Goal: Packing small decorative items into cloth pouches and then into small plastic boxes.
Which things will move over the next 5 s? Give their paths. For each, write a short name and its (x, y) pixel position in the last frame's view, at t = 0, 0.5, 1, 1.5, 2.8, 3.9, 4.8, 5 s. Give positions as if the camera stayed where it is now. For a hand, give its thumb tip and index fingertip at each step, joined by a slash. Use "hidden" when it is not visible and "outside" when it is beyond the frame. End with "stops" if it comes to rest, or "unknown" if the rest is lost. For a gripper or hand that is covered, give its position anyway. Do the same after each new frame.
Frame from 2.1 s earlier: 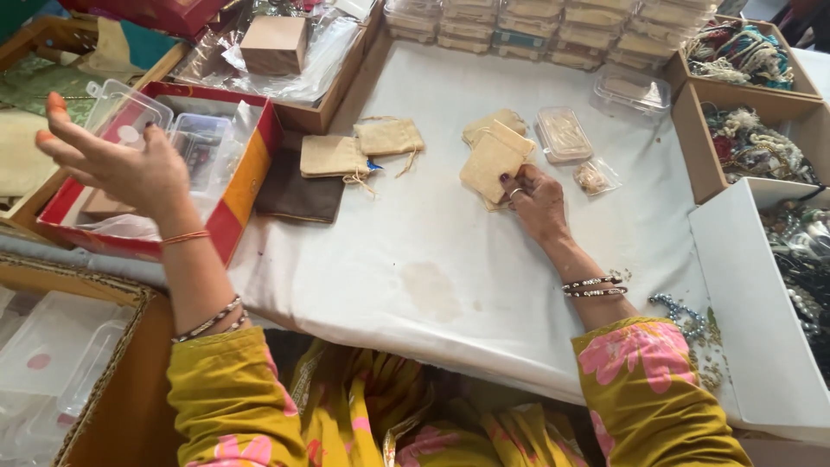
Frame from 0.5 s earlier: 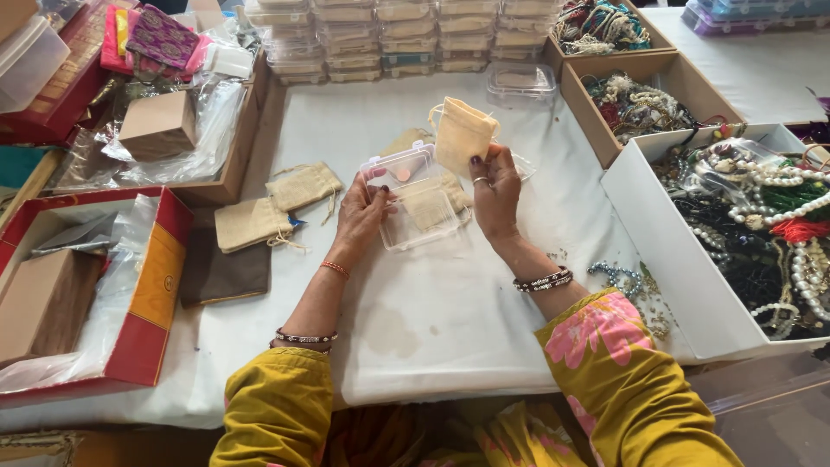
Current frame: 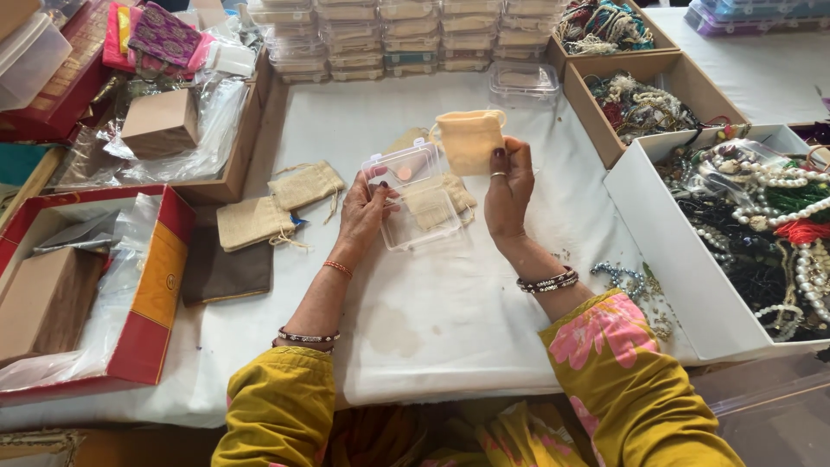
clear hinged plastic box with orange sticker: (414, 198) (407, 187) (411, 187) (416, 195) (407, 177) (433, 168) (427, 186) (427, 186)
beige drawstring cloth pouch: (469, 141) (410, 218) (412, 215) (413, 229) (415, 206) (429, 194) (427, 206) (428, 208)
left hand: (385, 184)/(388, 168) (383, 180)/(394, 172) (384, 182)/(394, 172) (384, 180)/(397, 173) (384, 171)/(390, 163) (400, 194)/(404, 164) (409, 190)/(408, 183) (409, 191)/(408, 184)
right hand: (498, 150)/(493, 145) (431, 202)/(421, 191) (433, 203)/(419, 192) (430, 221)/(413, 212) (439, 176)/(432, 173) (452, 172)/(452, 168) (438, 188)/(441, 164) (439, 183)/(439, 165)

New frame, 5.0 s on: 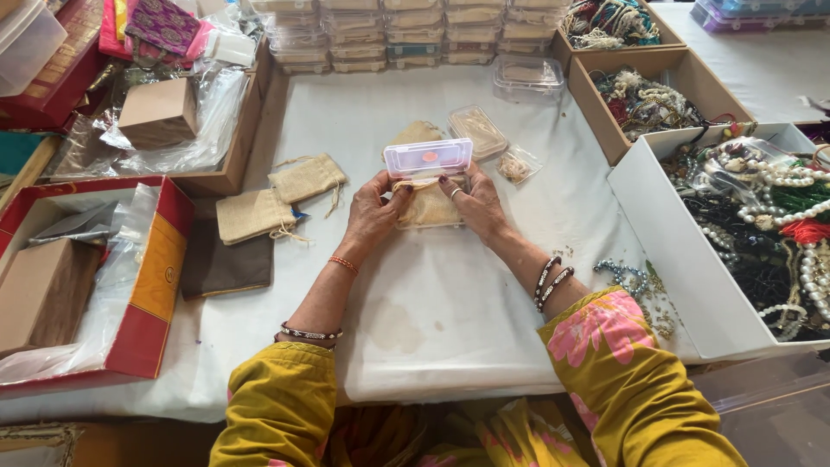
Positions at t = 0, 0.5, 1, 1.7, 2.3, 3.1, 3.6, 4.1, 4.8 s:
clear hinged plastic box with orange sticker: (429, 180) (432, 186) (422, 173) (421, 179) (426, 179) (407, 178) (421, 170) (419, 192) (418, 185)
beige drawstring cloth pouch: (429, 202) (431, 203) (421, 187) (421, 189) (426, 191) (406, 184) (419, 175) (419, 197) (418, 193)
left hand: (410, 186)/(410, 179) (415, 190)/(414, 174) (394, 176)/(394, 164) (397, 191)/(394, 161) (403, 208)/(399, 162) (369, 163)/(377, 148) (375, 160)/(390, 150) (418, 194)/(408, 158) (402, 175)/(405, 157)
right hand: (441, 178)/(441, 159) (445, 181)/(445, 165) (444, 178)/(449, 143) (435, 183)/(447, 141) (433, 199)/(452, 143) (415, 210)/(441, 144) (438, 178)/(446, 161) (448, 166)/(448, 182) (443, 171)/(446, 159)

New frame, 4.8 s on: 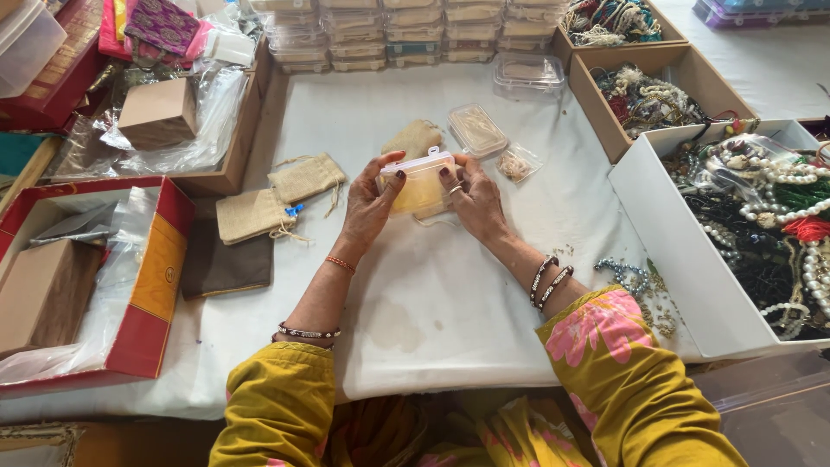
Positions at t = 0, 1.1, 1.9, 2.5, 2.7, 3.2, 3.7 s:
clear hinged plastic box with orange sticker: (419, 183) (461, 137) (481, 121) (482, 108) stops
beige drawstring cloth pouch: (419, 191) hidden (481, 124) (480, 110) stops
left hand: (403, 173)/(405, 155) (395, 168)/(376, 143) (410, 182)/(392, 153) (424, 209)/(421, 189) (419, 219)/(423, 195) (380, 190)/(380, 170) (317, 167)/(300, 145)
right hand: (444, 169)/(447, 157) (463, 155)/(482, 140) (502, 156)/(508, 121) (488, 162)/(489, 134) (477, 170)/(479, 148) (445, 195)/(449, 170) (446, 193)/(449, 161)

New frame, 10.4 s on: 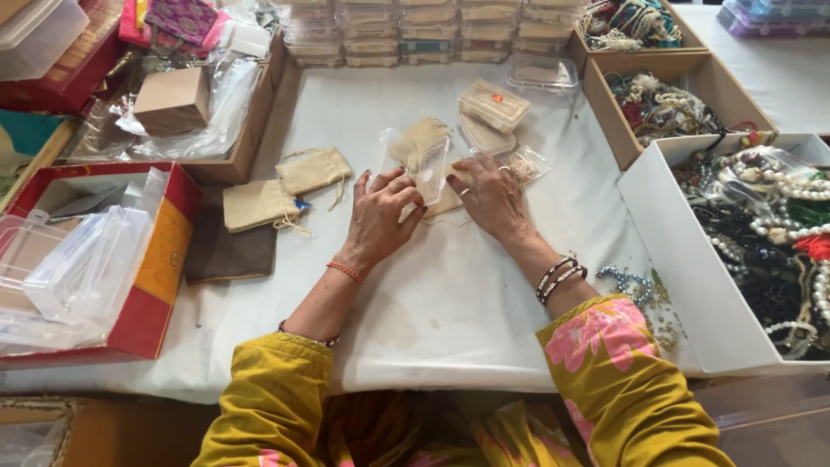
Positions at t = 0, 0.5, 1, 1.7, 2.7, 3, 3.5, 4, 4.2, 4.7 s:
beige drawstring cloth pouch: (445, 195) (445, 195) (445, 195) (445, 195) (430, 189) (440, 178) (433, 187) (415, 182) (422, 181) (429, 192)
clear hinged plastic box with orange sticker: (414, 165) (405, 157) (420, 181) (372, 154) (364, 155) (367, 154) (421, 166) (404, 166) (406, 176) (411, 194)
left hand: (422, 212)/(418, 207) (425, 208)/(420, 201) (405, 193)/(412, 181) (375, 177)/(366, 147) (370, 180)/(358, 149) (372, 179)/(359, 146) (405, 177)/(411, 169) (385, 167)/(402, 180) (392, 169)/(403, 175) (416, 186)/(406, 165)
right hand: (452, 181)/(457, 169) (445, 184)/(450, 174) (467, 163)/(468, 159) (463, 177)/(465, 151) (453, 203)/(438, 180) (461, 178)/(454, 167) (458, 169)/(452, 166) (431, 196)/(445, 153) (447, 182)/(454, 156) (452, 179)/(454, 166)

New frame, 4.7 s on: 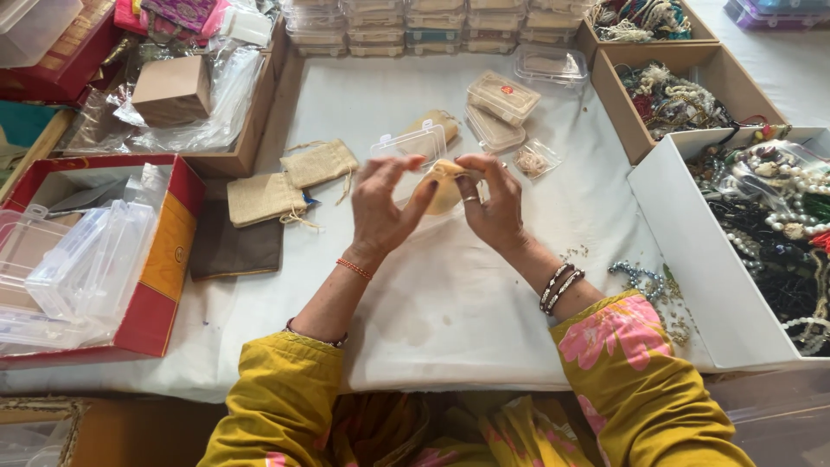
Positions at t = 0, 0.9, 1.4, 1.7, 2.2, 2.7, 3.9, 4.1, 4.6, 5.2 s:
beige drawstring cloth pouch: (442, 187) (426, 181) (440, 195) (443, 181) (442, 175) (446, 173) (444, 182) (442, 184) (430, 193) (432, 189)
left hand: (427, 180)/(416, 159) (416, 174)/(420, 158) (399, 160)/(409, 153) (375, 151)/(386, 183) (341, 138)/(355, 171) (307, 136)/(326, 165) (399, 174)/(388, 150) (424, 199)/(419, 158) (421, 182)/(419, 175) (426, 185)/(417, 181)
right hand: (463, 173)/(466, 160) (445, 185)/(450, 156) (467, 160)/(465, 159) (480, 150)/(480, 149) (502, 150)/(499, 146) (519, 143)/(517, 143) (456, 172)/(470, 145) (453, 174)/(463, 155) (444, 184)/(444, 174) (465, 166)/(465, 164)

